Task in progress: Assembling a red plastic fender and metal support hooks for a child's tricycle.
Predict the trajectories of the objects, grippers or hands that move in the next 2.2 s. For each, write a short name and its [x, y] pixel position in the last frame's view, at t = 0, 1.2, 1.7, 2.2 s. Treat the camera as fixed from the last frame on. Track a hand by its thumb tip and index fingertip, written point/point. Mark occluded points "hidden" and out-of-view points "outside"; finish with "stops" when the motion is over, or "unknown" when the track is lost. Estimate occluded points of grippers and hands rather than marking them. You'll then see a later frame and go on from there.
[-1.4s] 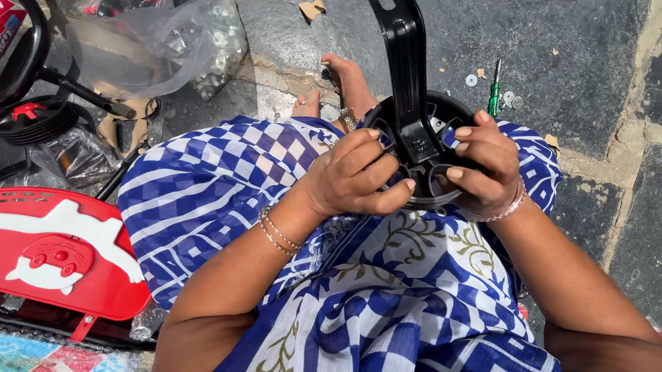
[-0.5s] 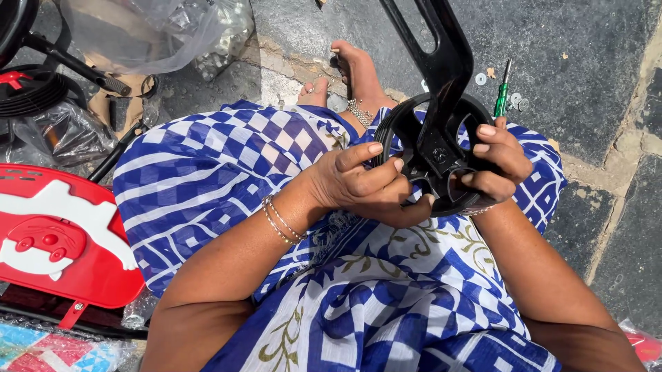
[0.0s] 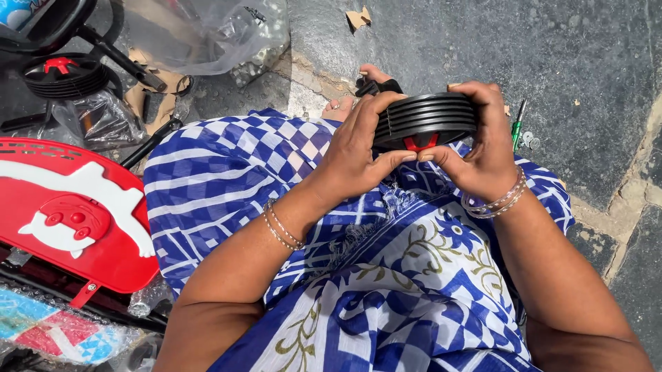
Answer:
red tricycle seat with backrest and frame: [70, 217] [70, 217] [69, 242] [68, 265]
right hand: [417, 160]/[457, 91] [481, 154]/[496, 112] [478, 167]/[482, 131] [474, 157]/[477, 124]

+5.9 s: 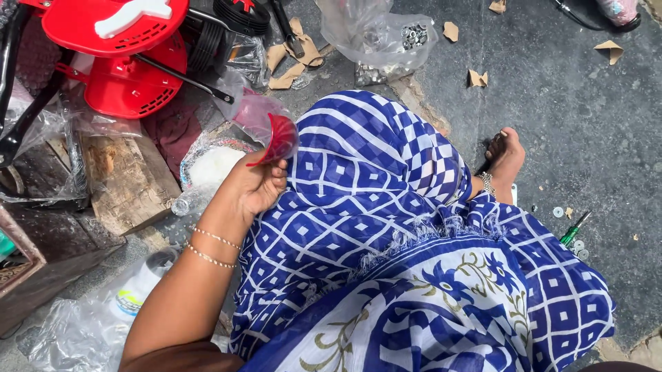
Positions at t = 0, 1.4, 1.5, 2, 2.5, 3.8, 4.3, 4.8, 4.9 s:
red fender in plastic sleeve: [269, 129] [560, 131] [576, 128] [557, 124] [565, 130] [526, 133] [549, 144] [538, 99] [532, 93]
left hand: [274, 148]/[278, 153] [572, 176]/[573, 172] [566, 198]/[568, 196] [537, 147]/[538, 149] [576, 85]/[574, 76] [517, 160]/[519, 150] [512, 202]/[517, 182] [511, 165]/[518, 135] [509, 161]/[513, 134]
right hand: [635, 292]/[623, 170] [565, 237]/[577, 220] [575, 231]/[591, 221] [593, 219]/[599, 199] [588, 222]/[586, 202] [538, 238]/[531, 226] [527, 213]/[546, 196] outside outside

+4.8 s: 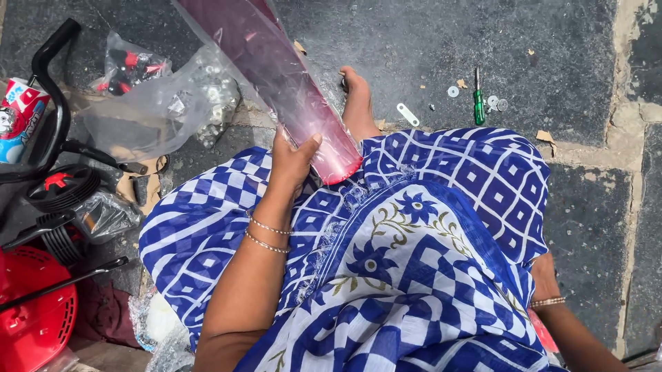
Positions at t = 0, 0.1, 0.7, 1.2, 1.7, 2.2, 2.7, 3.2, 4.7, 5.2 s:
red fender in plastic sleeve: [274, 77] [266, 79] [302, 107] [328, 88] [338, 79] [349, 119] [282, 56] stops
black wire fender support: hidden hidden hidden hidden outside [434, 140] [375, 115] [389, 150] [401, 121] [392, 122]
left hand: [317, 136]/[300, 108] [314, 134]/[298, 110] [330, 143]/[315, 119] [338, 150]/[329, 123] [342, 150]/[334, 125] [344, 169]/[340, 143] [391, 164]/[320, 101] [392, 190]/[344, 104] [392, 194]/[376, 142] [393, 171]/[352, 110]
right hand: [542, 244]/[560, 229] [541, 280]/[557, 267] [521, 257]/[531, 247] [534, 249]/[544, 251] outside [515, 67]/[497, 71] [419, 109]/[397, 117] [386, 166]/[386, 91] [375, 136]/[383, 119] [406, 124]/[378, 71]

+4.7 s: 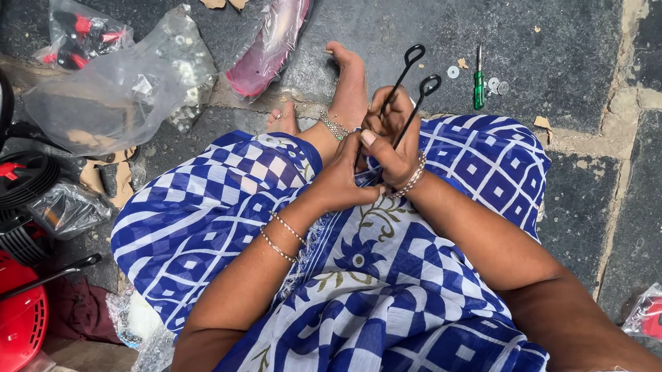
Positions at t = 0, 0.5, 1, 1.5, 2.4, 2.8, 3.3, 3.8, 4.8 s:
red fender in plastic sleeve: [271, 46] [271, 46] [271, 46] [271, 46] [271, 46] [271, 46] [271, 46] [271, 46] [291, 23]
black wire fender support: [398, 114] [389, 117] [377, 96] [408, 95] [425, 100] [437, 100] [435, 86] [432, 67] [472, 83]
left hand: [386, 192]/[371, 135] [387, 168]/[345, 101] [364, 145]/[342, 113] [394, 134]/[373, 97] [388, 123]/[380, 96] [386, 124]/[384, 110] [391, 130]/[383, 92] [371, 99]/[384, 90] [253, 51]/[240, 40]
right hand: [369, 132]/[379, 112] [404, 127]/[374, 60] [373, 82]/[358, 98] [417, 77]/[394, 95] [451, 86]/[416, 87] [471, 77]/[427, 104] [478, 67]/[429, 90] [514, 20]/outside [433, 124]/[426, 121]

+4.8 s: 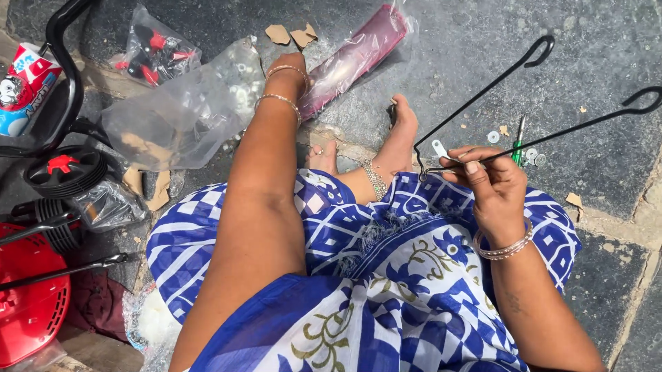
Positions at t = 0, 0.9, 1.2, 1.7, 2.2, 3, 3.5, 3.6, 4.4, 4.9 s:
red fender in plastic sleeve: [350, 62] [353, 82] [339, 90] [334, 92] [339, 94] [347, 101] [342, 102] [341, 102] [356, 109] [369, 112]
black wire fender support: [507, 129] [460, 142] [404, 141] [424, 134] [422, 135] [441, 136] [418, 132] [413, 130] [404, 112] [392, 123]
green-handled screwdriver: [518, 146] [518, 146] [518, 146] [518, 146] [518, 146] [512, 151] [509, 133] [520, 129] [410, 157] [393, 157]
left hand: [307, 81]/[297, 70] [359, 113]/[333, 93] [364, 129]/[335, 111] [388, 132]/[371, 119] [388, 135]/[378, 127] [374, 139]/[353, 146] [372, 139]/[359, 134] [372, 139]/[359, 132] [373, 152]/[364, 148] [373, 148]/[364, 146]
right hand: [468, 160]/[461, 156] [419, 161]/[419, 160] [396, 163]/[391, 160] [401, 164]/[394, 157] [398, 169]/[386, 161] [507, 134]/[498, 131] [508, 144]/[515, 139] [525, 141]/[526, 136] [415, 169]/[416, 156] [405, 173]/[405, 165]

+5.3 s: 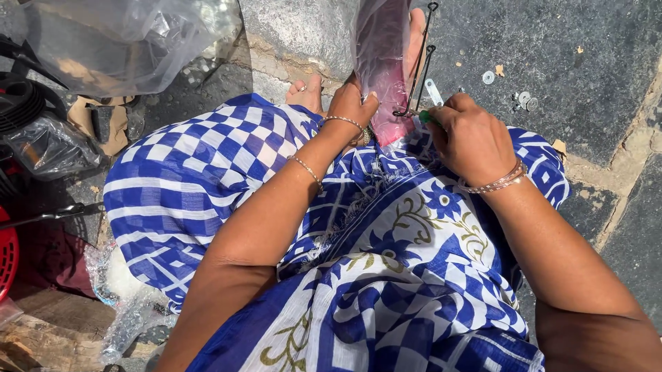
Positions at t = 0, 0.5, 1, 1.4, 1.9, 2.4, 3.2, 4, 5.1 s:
red fender in plastic sleeve: [385, 60] [378, 58] [378, 59] [381, 60] [396, 60] [417, 40] [445, 32] [365, 36] [310, 21]
black wire fender support: [419, 74] [419, 74] [419, 74] [419, 74] [419, 74] [419, 74] [419, 74] [419, 74] [473, 62]
green-handled screwdriver: [424, 117] [403, 119] [402, 114] [409, 115] [397, 112] [417, 102] [406, 101] [565, 74] [503, 107]
left hand: [374, 94]/[361, 86] [372, 91]/[361, 81] [374, 89]/[363, 84] [375, 91]/[365, 82] [382, 92]/[374, 79] [396, 81]/[384, 87] [387, 78]/[378, 55] [365, 54]/[355, 54] [333, 55]/[329, 45]
right hand: [433, 126]/[433, 116] [411, 136]/[409, 118] [407, 131]/[409, 114] [414, 120]/[417, 112] [406, 130]/[406, 121] [419, 115]/[425, 100] [409, 116]/[411, 93] [561, 91]/[567, 71] [485, 68]/[482, 62]

